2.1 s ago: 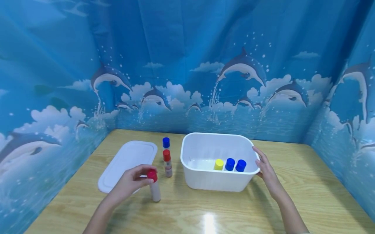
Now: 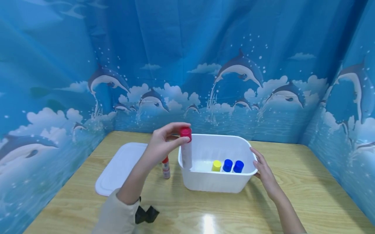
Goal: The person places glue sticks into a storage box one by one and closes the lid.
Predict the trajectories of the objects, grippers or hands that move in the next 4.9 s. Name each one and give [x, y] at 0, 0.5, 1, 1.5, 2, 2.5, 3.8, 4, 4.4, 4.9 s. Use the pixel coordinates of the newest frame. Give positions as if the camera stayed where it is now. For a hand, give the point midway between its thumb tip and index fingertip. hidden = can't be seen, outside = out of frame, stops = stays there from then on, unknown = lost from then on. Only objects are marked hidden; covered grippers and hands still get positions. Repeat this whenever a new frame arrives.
glue stick with crimson cap: [186, 148] [197, 145] [202, 148] [204, 155] [206, 159] [210, 156] [210, 162] stops
left hand: [188, 132] [200, 129] [206, 133] [208, 141] [210, 146] [214, 145] [214, 155] stops

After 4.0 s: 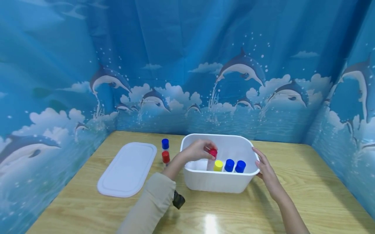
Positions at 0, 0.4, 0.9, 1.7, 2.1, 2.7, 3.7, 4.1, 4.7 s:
glue stick with orange-red cap: [166, 162] [166, 162] [166, 162] [166, 162] [166, 162] [166, 162] [166, 162] [167, 156] [166, 147]
left hand: [216, 155] [216, 156] [216, 155] [215, 142] [193, 135] [165, 146] [167, 151] [166, 144] [167, 135]

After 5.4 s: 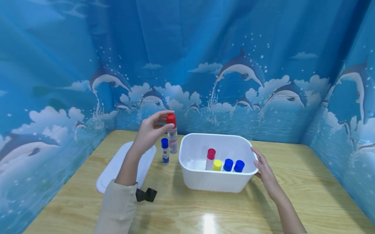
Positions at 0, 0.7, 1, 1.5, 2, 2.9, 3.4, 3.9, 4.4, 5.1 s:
glue stick with orange-red cap: [172, 134] [189, 133] [193, 137] [198, 146] [200, 155] [204, 163] [204, 165] stops
left hand: [173, 118] [190, 118] [195, 123] [200, 134] [203, 144] [207, 159] [207, 163] [207, 164] [209, 164] [207, 157]

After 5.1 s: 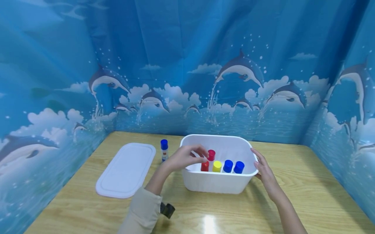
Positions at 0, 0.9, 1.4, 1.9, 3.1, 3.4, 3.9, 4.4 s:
glue stick with blue cap: [165, 152] [165, 152] [165, 152] [165, 153] [169, 137] [172, 134] [182, 129] [191, 138]
left hand: [207, 158] [165, 134] [164, 141] [165, 143] [169, 123] [170, 119] [182, 115] [193, 126]

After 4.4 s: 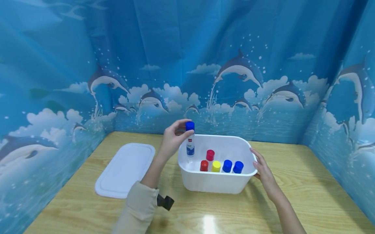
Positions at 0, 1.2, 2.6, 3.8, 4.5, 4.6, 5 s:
glue stick with blue cap: [190, 138] [194, 158] [194, 161] stops
left hand: [192, 126] [198, 149] [196, 155] [198, 154] [197, 153] [197, 153] [186, 144]

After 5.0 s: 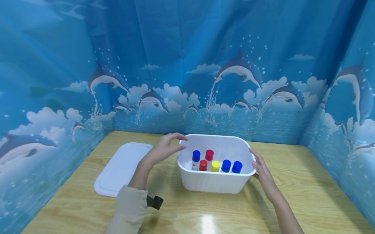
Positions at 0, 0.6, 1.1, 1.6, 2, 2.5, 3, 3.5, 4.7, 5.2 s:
left hand: [186, 143] [129, 144] [103, 156] [102, 164] [102, 170] [103, 171] [102, 171] [102, 170] [97, 176] [97, 176]

